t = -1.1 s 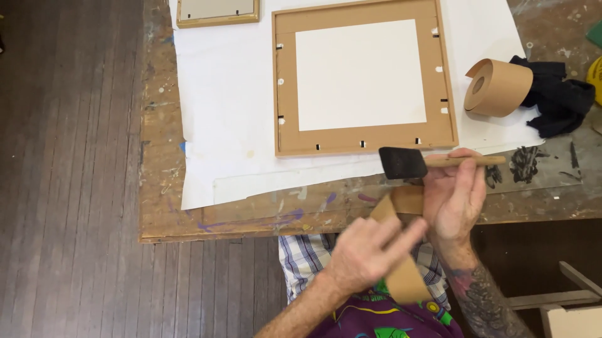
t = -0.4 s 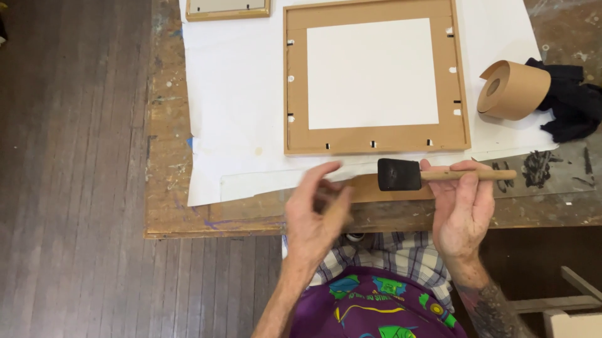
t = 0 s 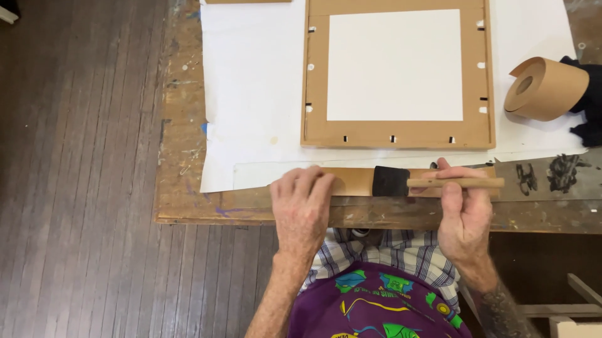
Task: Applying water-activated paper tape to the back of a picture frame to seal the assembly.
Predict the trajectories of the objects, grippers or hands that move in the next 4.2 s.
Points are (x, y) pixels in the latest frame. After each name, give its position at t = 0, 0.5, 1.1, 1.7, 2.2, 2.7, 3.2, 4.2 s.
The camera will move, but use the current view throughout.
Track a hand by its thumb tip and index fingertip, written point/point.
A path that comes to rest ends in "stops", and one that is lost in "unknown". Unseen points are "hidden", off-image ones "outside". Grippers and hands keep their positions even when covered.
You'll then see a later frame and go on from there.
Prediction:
black foam brush with wooden handle: (435, 182) (399, 182) (460, 187) (593, 188) (431, 189) (594, 193) (403, 164) (360, 176)
strip of brown paper tape: (367, 182) (393, 177) (397, 182) (405, 183) (377, 183) (404, 184) (399, 184) (384, 184)
left hand: (332, 178)/(329, 174) (340, 187)/(337, 182) (341, 188)/(339, 181) (342, 188)/(342, 184) (338, 189)/(333, 180) (341, 193)/(339, 181) (437, 229)/(417, 217) (460, 231)/(420, 188)
right hand: (451, 184)/(442, 177) (410, 186)/(401, 175) (470, 193)/(467, 183) outside (436, 195)/(429, 188) outside (404, 173)/(407, 163) (358, 187)/(359, 173)

